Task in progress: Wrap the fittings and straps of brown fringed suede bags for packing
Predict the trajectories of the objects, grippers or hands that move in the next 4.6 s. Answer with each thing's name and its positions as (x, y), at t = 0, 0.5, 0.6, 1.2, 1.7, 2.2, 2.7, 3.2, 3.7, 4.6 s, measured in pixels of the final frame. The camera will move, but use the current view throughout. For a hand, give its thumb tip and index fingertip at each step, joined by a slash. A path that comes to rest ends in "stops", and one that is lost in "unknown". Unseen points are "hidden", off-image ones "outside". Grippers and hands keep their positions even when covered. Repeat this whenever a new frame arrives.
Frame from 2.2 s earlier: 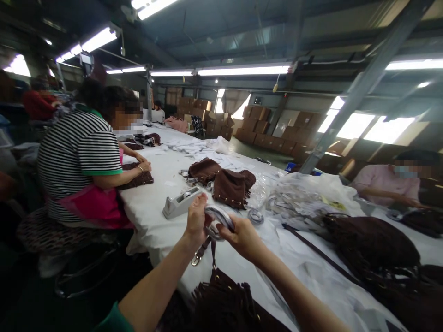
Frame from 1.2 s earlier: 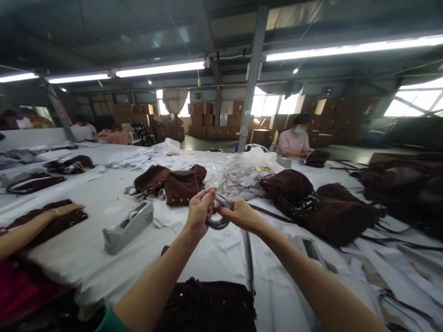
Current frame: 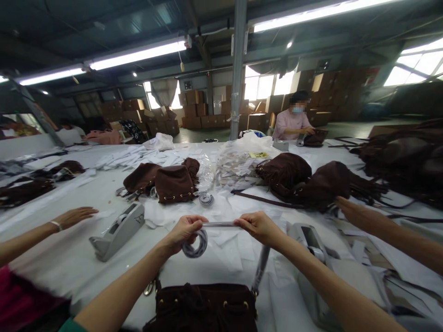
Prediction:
paper-wrapped long bag strap: (196, 241) (175, 221) (181, 215) (202, 223) (201, 219) (208, 223) (220, 235) (215, 252) (228, 253) (236, 283)
left hand: (205, 220)/(207, 223) (175, 197)/(173, 204) (176, 189)/(174, 196) (200, 202)/(200, 202) (188, 190)/(192, 201) (188, 201)/(197, 210) (223, 212)/(220, 215) (234, 229)/(228, 228) (228, 228)/(226, 234) (234, 271)/(235, 282)
right hand: (234, 220)/(247, 232) (224, 228)/(223, 232) (216, 233)/(211, 232) (202, 225)/(205, 225) (208, 229)/(212, 227) (214, 224)/(211, 224) (213, 236)/(218, 232) (219, 244)/(225, 249) (225, 248)/(232, 255) (234, 280)/(237, 279)

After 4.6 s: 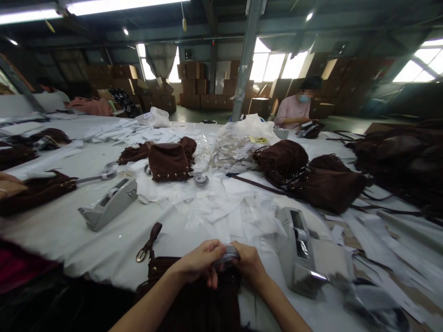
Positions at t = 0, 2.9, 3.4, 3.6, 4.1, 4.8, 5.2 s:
tan cardboard strip: hidden (336, 253) (239, 271) (233, 269) (227, 272) (221, 269) (221, 265)
left hand: (228, 247)/(227, 256) (225, 261)/(221, 253) (216, 246)/(215, 250) (215, 246)/(214, 249) (208, 238)/(211, 246) (211, 243)/(211, 250) (213, 249)/(218, 254)
right hand: (226, 254)/(228, 253) (344, 279)/(336, 262) (245, 283)/(245, 287) (237, 279)/(234, 277) (231, 285)/(230, 277) (220, 268)/(217, 266) (219, 258)/(217, 269)

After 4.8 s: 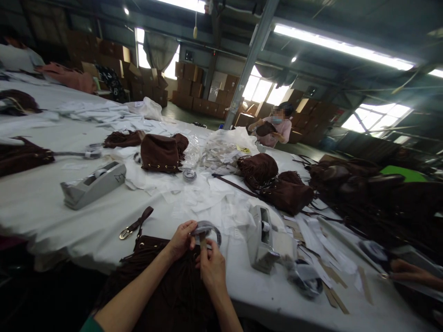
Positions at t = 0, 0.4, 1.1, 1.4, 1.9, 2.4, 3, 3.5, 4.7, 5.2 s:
tan cardboard strip: (204, 244) (203, 242) (201, 224) (199, 219) (199, 219) (204, 224) (201, 222) (200, 230) (204, 226) (202, 231)
left hand: (198, 223)/(197, 229) (200, 228)/(202, 233) (200, 229)/(197, 216) (198, 225)/(201, 225) (201, 226)/(202, 230) (206, 234)/(208, 235) (203, 224)/(203, 231) (200, 222)/(202, 232) (204, 236)/(203, 237) (203, 230)/(200, 235)
right hand: (203, 242)/(200, 243) (203, 236)/(200, 245) (203, 237)/(202, 238) (200, 231)/(200, 234) (205, 242)/(211, 233) (208, 229)/(205, 230) (204, 237)/(200, 226) (202, 235)/(197, 220) (207, 227)/(205, 216) (207, 230)/(201, 230)

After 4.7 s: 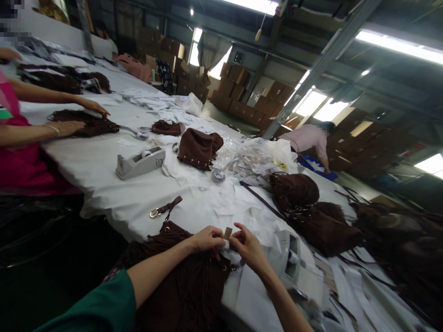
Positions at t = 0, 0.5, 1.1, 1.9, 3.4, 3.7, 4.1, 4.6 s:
paper-wrapped long bag strap: (226, 246) (224, 247) (216, 247) (222, 246) (227, 239) (227, 240) (224, 238) (222, 236)
left hand: (226, 245)/(224, 244) (225, 238)/(222, 242) (225, 240)/(220, 243) (222, 241)/(220, 242) (226, 236)/(225, 236) (226, 234)/(223, 234) (223, 226)/(218, 232) (222, 225)/(217, 229)
right hand: (231, 237)/(230, 224) (230, 239)/(224, 237) (223, 249)/(221, 239) unknown

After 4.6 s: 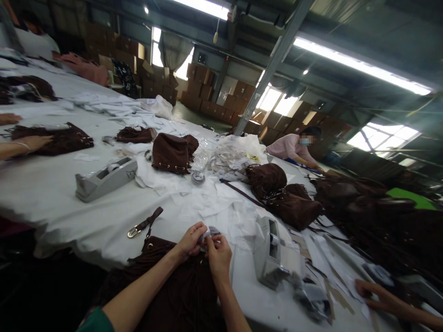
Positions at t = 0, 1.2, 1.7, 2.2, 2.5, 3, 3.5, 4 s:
paper-wrapped long bag strap: (210, 236) (208, 236) (214, 233) (220, 230) stops
short brown strap with gold buckle: (145, 223) (145, 223) (145, 223) (158, 215) (182, 185) (202, 230) (201, 222) (195, 213)
thin white wrapping paper piece: hidden hidden hidden hidden hidden hidden (252, 220) (267, 213)
right hand: (208, 236)/(210, 240) (235, 261)/(222, 250) unknown

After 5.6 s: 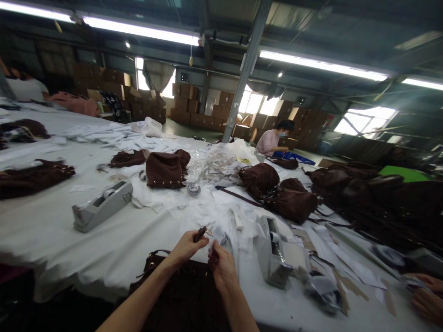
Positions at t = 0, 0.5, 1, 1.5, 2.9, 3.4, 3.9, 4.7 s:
short brown strap with gold buckle: (200, 233) (201, 228) (204, 238) (204, 234) hidden (196, 225) stops
thin white wrapping paper piece: (215, 238) (221, 234) (220, 235) (214, 233) hidden (203, 218) (193, 216) (192, 219)
left hand: (209, 238)/(204, 243) (209, 226)/(206, 232) (213, 237)/(209, 244) (209, 234)/(208, 230) unknown
right hand: (215, 238)/(213, 246) (223, 237)/(221, 242) (227, 233)/(225, 236) (222, 233)/(217, 233) unknown

